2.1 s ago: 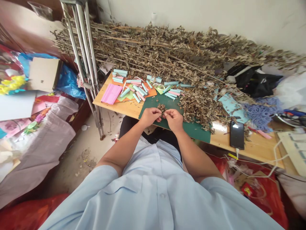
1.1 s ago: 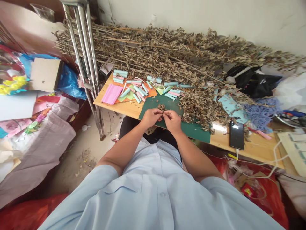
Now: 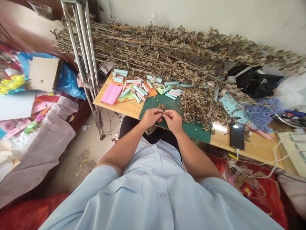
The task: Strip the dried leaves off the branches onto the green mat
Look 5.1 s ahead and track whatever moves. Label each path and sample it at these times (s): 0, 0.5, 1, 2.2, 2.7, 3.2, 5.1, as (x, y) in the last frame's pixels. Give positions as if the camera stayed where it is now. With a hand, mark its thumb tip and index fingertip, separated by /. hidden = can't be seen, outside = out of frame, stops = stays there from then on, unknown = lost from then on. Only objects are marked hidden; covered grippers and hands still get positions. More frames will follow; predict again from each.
left hand: (162, 115)/(163, 113) (161, 115)/(163, 115) (163, 115)/(162, 116) (162, 113)/(161, 115) (162, 112)/(161, 116) (161, 110)/(160, 114) (151, 96)/(162, 96)
right hand: (164, 115)/(165, 112) (164, 115)/(163, 113) (164, 115)/(164, 113) (162, 116)/(160, 113) (163, 115)/(161, 114) (166, 112)/(163, 111) (144, 128)/(144, 110)

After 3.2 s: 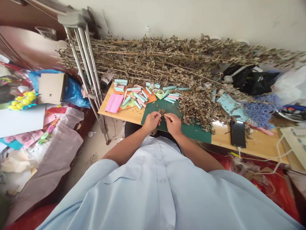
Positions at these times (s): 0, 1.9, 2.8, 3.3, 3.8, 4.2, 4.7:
small dried leafy sprig: hidden hidden hidden hidden (185, 115) (186, 112) (173, 117)
left hand: (161, 115)/(161, 118) (150, 105)/(161, 103) (163, 124)/(164, 124) (162, 124)/(163, 123) (162, 124)/(163, 122) (163, 123)/(163, 122) (173, 122)/(173, 112)
right hand: (166, 117)/(163, 116) (147, 133)/(145, 117) (183, 123)/(183, 118) (184, 121)/(185, 115) (187, 117)/(186, 114) (188, 111)/(190, 109) (175, 117)/(177, 114)

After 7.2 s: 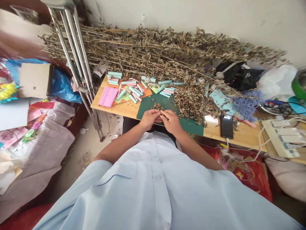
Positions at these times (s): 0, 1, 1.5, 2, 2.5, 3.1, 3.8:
right hand: (163, 116)/(159, 111) (163, 113)/(162, 114) (162, 113)/(163, 110) (163, 113)/(164, 109) (164, 112)/(167, 109) (163, 114)/(164, 111) (163, 113)/(164, 112)

